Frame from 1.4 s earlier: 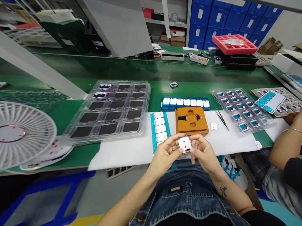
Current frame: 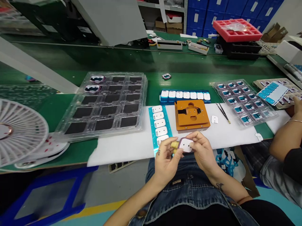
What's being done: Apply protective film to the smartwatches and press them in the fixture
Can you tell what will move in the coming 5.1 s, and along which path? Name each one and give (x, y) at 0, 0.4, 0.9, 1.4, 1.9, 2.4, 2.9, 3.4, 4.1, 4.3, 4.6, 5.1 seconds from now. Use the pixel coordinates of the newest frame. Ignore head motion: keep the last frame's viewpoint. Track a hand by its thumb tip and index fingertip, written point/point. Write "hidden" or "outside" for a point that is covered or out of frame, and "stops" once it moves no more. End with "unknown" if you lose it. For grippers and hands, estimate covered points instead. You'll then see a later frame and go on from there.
purple smartwatch case: (186, 146) (183, 147) (184, 149) (185, 149) (178, 143) (186, 79) (181, 78) stops
purple smartwatch case: (93, 89) (93, 89) (93, 89) (93, 89) (93, 89) (93, 89) (93, 89) (93, 89) (93, 89) (112, 94) (135, 101) (180, 115)
blue film backing strip: (160, 129) (160, 129) (160, 129) (160, 129) (160, 129) (162, 133) (162, 136) (162, 133) stops
white protective film piece: (163, 139) (163, 139) (163, 139) (163, 139) (163, 139) (163, 139) (168, 154) (186, 114) (192, 112) (192, 112) (192, 112) hidden
white protective film piece: (186, 145) (183, 146) (185, 148) (222, 117) (214, 119) (214, 119) (214, 119) hidden hidden hidden hidden hidden
left hand: (181, 148)/(179, 139) (181, 146)/(184, 139) (187, 157)/(186, 140) (189, 160)/(187, 141) (177, 163)/(180, 140) (163, 165)/(162, 174) (168, 163)/(171, 162) (165, 164)/(169, 161) (132, 136)/(136, 133) (117, 90)/(113, 95) (109, 76)/(94, 87) (176, 119)/(175, 119)
right hand: (188, 144)/(188, 140) (185, 146)/(188, 142) (187, 149)/(185, 144) (220, 115)/(217, 117) (185, 146)/(184, 144) (190, 80)/(190, 73) (170, 162)/(167, 158) (184, 114)/(185, 118) (193, 108)/(195, 112) (194, 102)/(193, 105) (195, 99)/(193, 102) (186, 115)/(183, 112)

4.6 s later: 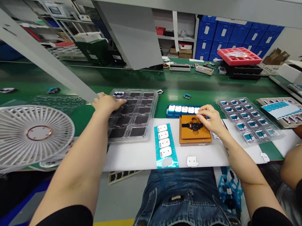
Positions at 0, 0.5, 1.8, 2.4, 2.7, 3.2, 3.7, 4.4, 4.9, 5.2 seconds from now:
purple smartwatch case: (146, 114) (184, 128) hidden (194, 124) (197, 124) (183, 153) (179, 161) (175, 160) (173, 154) (196, 101)
white protective film piece: (195, 126) hidden hidden hidden hidden (185, 153) (180, 161) (214, 131) stops
left hand: (129, 93)/(116, 101) (180, 132)/(178, 132) (167, 144)/(166, 138) (180, 139)/(183, 134) (196, 130)/(199, 123) (185, 160)/(185, 143) (176, 163)/(185, 150) (172, 161)/(183, 152) (170, 159)/(181, 147) (158, 159)/(154, 149)
right hand: (198, 114)/(197, 117) (188, 129)/(186, 126) (189, 151)/(186, 124) (219, 130)/(217, 111) (217, 130)/(211, 113) (202, 148)/(198, 141) (185, 162)/(185, 158) (216, 131)/(213, 133) (181, 160)/(182, 160) (198, 103)/(198, 103)

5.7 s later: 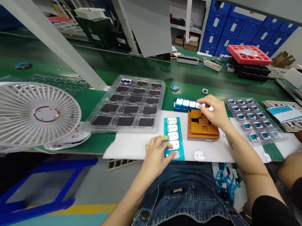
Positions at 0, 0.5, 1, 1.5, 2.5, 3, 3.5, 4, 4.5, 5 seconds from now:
purple smartwatch case: (126, 81) (126, 81) (126, 81) (126, 81) (168, 110) (191, 125) (210, 121) (204, 122) (201, 122) hidden
blue film backing strip: (174, 138) (172, 139) (171, 147) (170, 148) (179, 154) stops
white protective film piece: (174, 145) (174, 145) (174, 158) (204, 120) (204, 122) hidden hidden hidden hidden hidden
left hand: (172, 151)/(170, 149) (159, 165)/(159, 169) (173, 164)/(173, 167) (169, 165)/(164, 177) unknown
right hand: (198, 106)/(196, 105) (173, 165)/(176, 166) (174, 164)/(172, 161) (202, 119)/(204, 122) (207, 111)/(205, 115) (202, 121)/(199, 123) (211, 124)/(210, 114) (205, 125)/(202, 110) (200, 131)/(198, 113) (195, 144)/(195, 119)

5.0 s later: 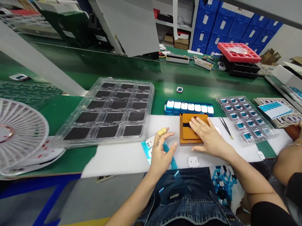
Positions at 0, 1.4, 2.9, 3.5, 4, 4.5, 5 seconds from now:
purple smartwatch case: hidden hidden (174, 170) (201, 105) (192, 96) stops
blue film backing strip: (172, 164) (172, 164) (172, 164) (161, 168) (163, 165) (166, 165) (166, 174)
white protective film piece: (162, 159) (162, 159) (162, 159) (162, 159) (162, 159) (166, 169) (171, 186)
right hand: (189, 149)/(188, 123) (219, 129)/(215, 121) (214, 140)/(212, 139) (200, 104)/(203, 102) unknown

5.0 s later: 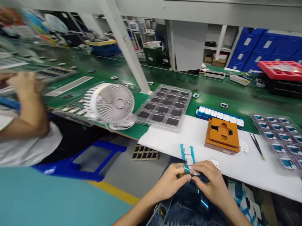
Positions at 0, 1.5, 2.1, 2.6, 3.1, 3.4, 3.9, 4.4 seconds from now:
clear plastic tray with black pads: (164, 107) (171, 90) outside hidden hidden hidden hidden hidden
blue film backing strip: (189, 163) (190, 138) stops
white protective film piece: (193, 171) (224, 131) (224, 132) (225, 131) stops
left hand: (194, 176)/(194, 183) (144, 106)/(143, 103) unknown
right hand: (195, 175)/(191, 171) (231, 129)/(226, 127) (233, 131)/(229, 128) (237, 131)/(232, 128) (232, 132)/(229, 128) (232, 134)/(230, 130) (236, 129)/(232, 127) (237, 135)/(231, 132)

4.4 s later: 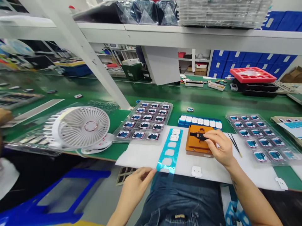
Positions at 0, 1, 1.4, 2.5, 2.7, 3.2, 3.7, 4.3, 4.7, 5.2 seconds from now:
purple smartwatch case: (153, 136) (176, 162) (227, 165) (203, 135) (203, 135) (201, 135) (200, 135) (196, 137) (186, 161) (195, 167)
white protective film piece: (201, 136) (201, 136) (201, 136) hidden hidden hidden hidden hidden (187, 161) (195, 167)
left hand: (155, 170)/(154, 176) (172, 164)/(173, 166) (179, 153)/(181, 154) (178, 154)/(181, 155) (178, 154)/(181, 155) (178, 154)/(181, 155) (187, 145)/(191, 144) (197, 143)/(200, 135) (187, 163)/(186, 155) (195, 173)/(187, 166)
right hand: (208, 139)/(202, 137) (179, 172)/(171, 164) (227, 165)/(226, 161) (202, 140)/(199, 124) (202, 140)/(198, 124) (195, 155)/(194, 132) (210, 152)/(210, 128) (211, 158)/(209, 150) (188, 166)/(189, 162) (191, 165)/(191, 165)

